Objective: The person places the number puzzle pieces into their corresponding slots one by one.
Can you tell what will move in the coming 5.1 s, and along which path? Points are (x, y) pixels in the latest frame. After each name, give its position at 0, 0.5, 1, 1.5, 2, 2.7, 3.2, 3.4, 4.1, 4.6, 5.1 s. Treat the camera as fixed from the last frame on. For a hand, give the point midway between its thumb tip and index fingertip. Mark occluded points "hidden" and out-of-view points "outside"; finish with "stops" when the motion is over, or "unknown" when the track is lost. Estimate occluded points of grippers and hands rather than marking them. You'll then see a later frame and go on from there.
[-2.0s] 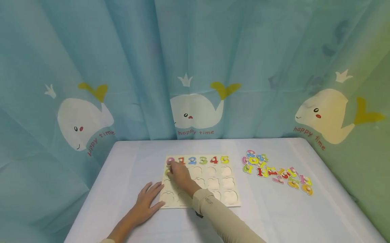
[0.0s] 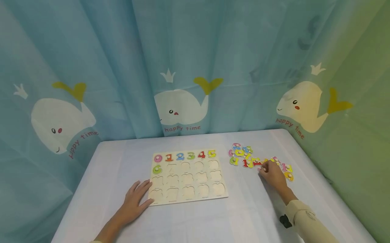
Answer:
pink number 7 puzzle piece: (262, 170) (260, 169) (236, 167) (216, 165) (202, 164) (177, 167) (171, 167) stops
right hand: (264, 169) (260, 167) (236, 166) (217, 166) (203, 166) (178, 166) (172, 166) (171, 167) (198, 152) (239, 149) (241, 150)

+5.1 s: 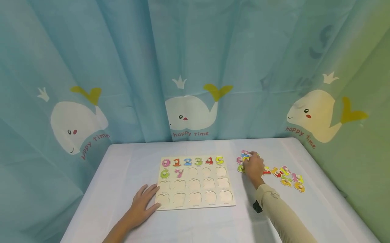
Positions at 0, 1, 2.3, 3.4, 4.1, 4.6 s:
yellow number 8 puzzle piece: (246, 161) (203, 172) (193, 172) stops
right hand: (249, 157) (203, 168) (195, 168) (252, 154) (277, 157) (284, 161)

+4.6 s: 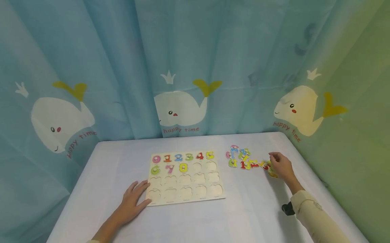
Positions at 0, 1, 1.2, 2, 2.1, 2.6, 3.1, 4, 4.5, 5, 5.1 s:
right hand: (272, 155) (278, 157) (280, 156) (287, 173) (287, 173) (285, 173) (284, 177) stops

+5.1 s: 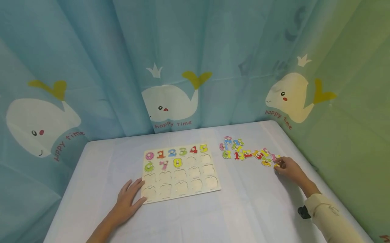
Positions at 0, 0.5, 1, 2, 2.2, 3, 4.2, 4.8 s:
orange number 9 puzzle piece: (277, 166) (273, 164) (239, 161) (190, 160) (190, 160) (190, 161) (191, 156) (191, 160)
right hand: (277, 166) (273, 164) (238, 161) (189, 159) (189, 159) (189, 159) (192, 155) (192, 161)

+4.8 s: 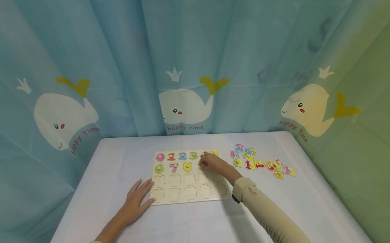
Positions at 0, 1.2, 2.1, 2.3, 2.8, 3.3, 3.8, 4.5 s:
right hand: (202, 166) (216, 160) (262, 156) (267, 157) (275, 160) (272, 162) (262, 161) (236, 152)

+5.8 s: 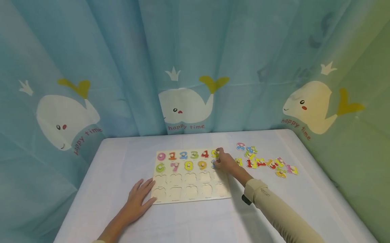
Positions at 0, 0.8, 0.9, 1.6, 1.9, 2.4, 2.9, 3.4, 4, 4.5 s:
yellow and red number 11 puzzle piece: (261, 163) (261, 163) (261, 163) (261, 163) (261, 163) (261, 162) (261, 162) (244, 160) (194, 177) (163, 180)
right hand: (215, 156) (217, 158) (217, 158) (216, 159) (216, 157) (244, 148) (260, 161) (244, 159) (193, 176) (163, 178)

